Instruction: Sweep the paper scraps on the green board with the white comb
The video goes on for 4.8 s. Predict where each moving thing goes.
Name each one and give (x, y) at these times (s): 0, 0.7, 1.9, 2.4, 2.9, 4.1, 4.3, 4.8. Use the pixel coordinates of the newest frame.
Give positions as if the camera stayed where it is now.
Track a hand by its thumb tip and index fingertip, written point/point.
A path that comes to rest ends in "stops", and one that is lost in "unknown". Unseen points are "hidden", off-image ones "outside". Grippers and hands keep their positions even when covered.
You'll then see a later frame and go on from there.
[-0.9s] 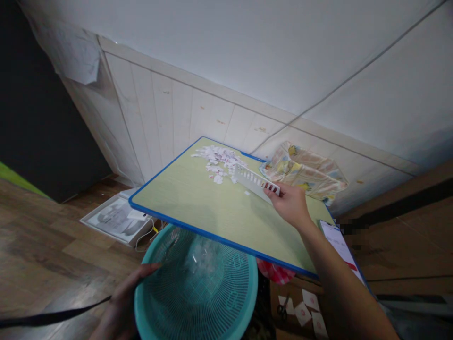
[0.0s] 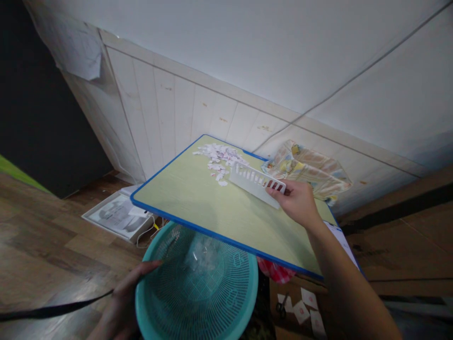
white plastic comb: (256, 183) (254, 187) (264, 253) (250, 201) (264, 190) (261, 203) (262, 203) (266, 207)
left hand: (167, 267)/(162, 262) (166, 267)/(163, 262) (167, 267)/(166, 264) (167, 267)/(166, 264) (165, 266)/(165, 262) (167, 266)/(169, 261) (167, 267)/(169, 261) (166, 267)/(171, 256)
right hand: (268, 189)/(266, 191) (268, 193)/(265, 193) (280, 261)/(269, 257) (267, 211)/(261, 206) (277, 198)/(274, 194) (277, 209)/(274, 208) (277, 210)/(275, 210) (281, 213)/(279, 212)

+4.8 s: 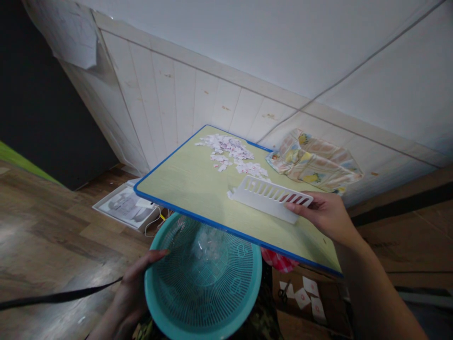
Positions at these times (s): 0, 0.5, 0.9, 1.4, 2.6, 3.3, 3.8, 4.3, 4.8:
white plastic comb: (271, 198) (289, 191) (287, 188) (281, 191) (289, 226) (291, 251) (291, 244) (293, 243) (256, 201)
teal plastic basket: (203, 276) (203, 276) (203, 276) (204, 276) (218, 283) (222, 282) (222, 282) (222, 282) (218, 283)
left hand: (171, 255)/(177, 245) (171, 255)/(174, 248) (172, 256)/(172, 250) (174, 256)/(173, 248) (187, 257)/(187, 251) (190, 258)/(186, 255) (190, 258)/(193, 240) (189, 257)/(188, 251) (189, 258)/(187, 250)
right hand: (288, 204)/(285, 203) (303, 197)/(299, 195) (302, 195)/(298, 193) (298, 196)/(295, 194) (309, 237)/(301, 233) (313, 262)/(300, 258) (312, 257)/(302, 251) (315, 256)/(305, 251) (273, 212)/(262, 207)

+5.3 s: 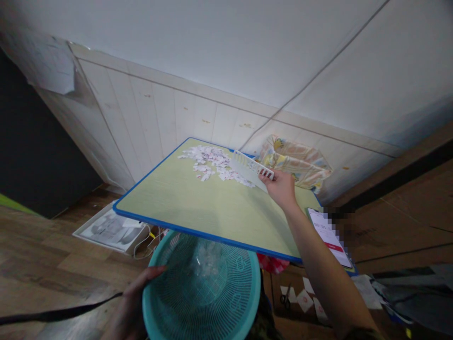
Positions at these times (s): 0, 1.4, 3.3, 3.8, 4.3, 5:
white plastic comb: (251, 171) (238, 174) (243, 180) (238, 184) (236, 187) (238, 188)
left hand: (173, 272)/(176, 258) (174, 270)/(175, 271) (166, 268)/(167, 258) (169, 269)/(170, 269) stops
right hand: (261, 177)/(259, 176) (248, 178)/(248, 175) (254, 182)/(254, 177) (250, 186)/(249, 182) (250, 190)/(248, 186) (251, 190)/(250, 186)

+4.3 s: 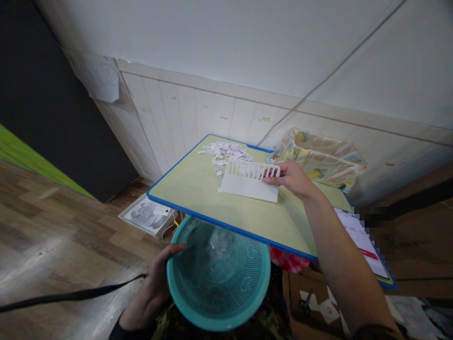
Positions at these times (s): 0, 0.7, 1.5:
white plastic comb: (251, 179) (253, 180) (279, 178)
right hand: (264, 182)/(264, 178) (266, 183)/(266, 179) (291, 178)/(291, 173)

